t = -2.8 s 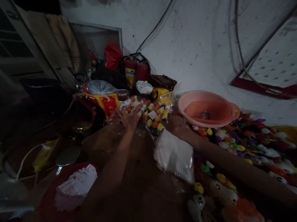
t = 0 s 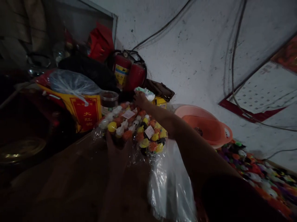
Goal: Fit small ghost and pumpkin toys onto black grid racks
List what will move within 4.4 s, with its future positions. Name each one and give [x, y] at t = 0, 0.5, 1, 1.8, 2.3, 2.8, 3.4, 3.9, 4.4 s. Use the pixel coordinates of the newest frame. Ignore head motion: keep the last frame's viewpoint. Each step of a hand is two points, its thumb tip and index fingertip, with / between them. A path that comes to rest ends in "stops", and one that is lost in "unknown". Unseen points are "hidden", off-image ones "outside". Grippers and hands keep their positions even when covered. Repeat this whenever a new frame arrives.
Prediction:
bagged rack of white and orange toys: [123, 121] [124, 120] [125, 119] [130, 129] [134, 136] [134, 136] [134, 136] hidden hidden
green and white soft packet: [145, 94] [140, 92] [160, 66] [169, 90] [169, 90] hidden hidden hidden hidden
right hand: [137, 100]/[136, 100] [147, 100]/[137, 90] [161, 77]/[159, 67] unknown

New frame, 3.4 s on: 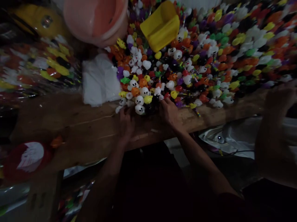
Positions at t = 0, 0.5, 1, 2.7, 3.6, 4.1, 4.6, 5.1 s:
black grid rack with toys fitted: [148, 106] [153, 106] [147, 114] [138, 123] stops
purple and white stick toy: hidden hidden [148, 104] [148, 104] [131, 127] stops
white and orange figure toy: hidden [161, 109] [161, 109] [161, 109] [161, 109] [161, 109] [163, 110] [140, 127]
left hand: [133, 116]/[134, 108] [138, 119]/[134, 112] [135, 121]/[131, 120] [120, 113]/[118, 97] [125, 119]/[129, 108] [128, 127]/[130, 120] [127, 125]/[129, 121] [126, 124]/[128, 120]
right hand: [161, 105]/[158, 104] [163, 85]/[159, 82] [162, 93]/[160, 92] [169, 114]/[171, 111] [132, 128]/[130, 126] [130, 130]/[128, 128] [163, 118]/[162, 113] [139, 132]/[137, 132]

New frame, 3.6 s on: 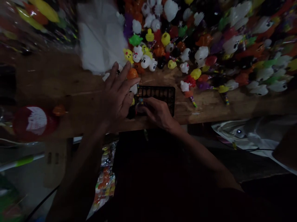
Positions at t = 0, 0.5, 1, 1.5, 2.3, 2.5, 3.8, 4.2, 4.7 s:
black grid rack with toys fitted: [149, 101] [148, 99] [148, 101] [148, 100] [147, 99] [146, 100] [146, 100] [141, 102] [142, 102]
white and orange figure toy: [185, 87] [185, 87] [187, 88] [153, 107] [138, 110] [141, 109] [143, 107] [143, 110] [141, 108]
left hand: [133, 93]/[138, 79] [136, 105]/[139, 96] [135, 102]/[137, 98] [134, 101]/[137, 96] [130, 99]/[135, 95] [130, 97]/[135, 95] [88, 103]/[93, 100] [132, 98]/[136, 80] [133, 101]/[135, 79]
right hand: [140, 107]/[138, 104] [138, 109]/[135, 106] [179, 100]/[180, 94] [149, 112]/[146, 112] [142, 112]/[144, 117] [143, 113]/[143, 115] [140, 112]/[144, 109] [144, 112]/[143, 114] [141, 111]/[143, 113]

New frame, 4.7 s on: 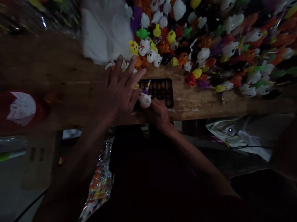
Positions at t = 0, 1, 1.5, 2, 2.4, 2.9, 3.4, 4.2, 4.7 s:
purple and white stick toy: [146, 91] [146, 91] [137, 96] [137, 96] [137, 96] [137, 96] [137, 96] [136, 98] [134, 95]
white and orange figure toy: [145, 101] [136, 101] [133, 100] stops
white round ghost toy: [152, 56] [152, 56] [152, 56] [152, 56] [152, 56] [152, 56] [151, 67] [149, 85] [142, 92]
left hand: [143, 90]/[144, 69] [135, 93]/[136, 81] [117, 84]/[123, 56] [133, 89]/[136, 83] [131, 84]/[133, 88] [132, 87]/[133, 94] [131, 86]/[129, 90] [129, 87]/[131, 90] [129, 88]/[131, 90]
right hand: [144, 105]/[145, 107] [146, 103]/[141, 103] [147, 94]/[144, 95] [134, 96]/[132, 99] [154, 72]/[148, 72] [164, 67]/[157, 63] unknown

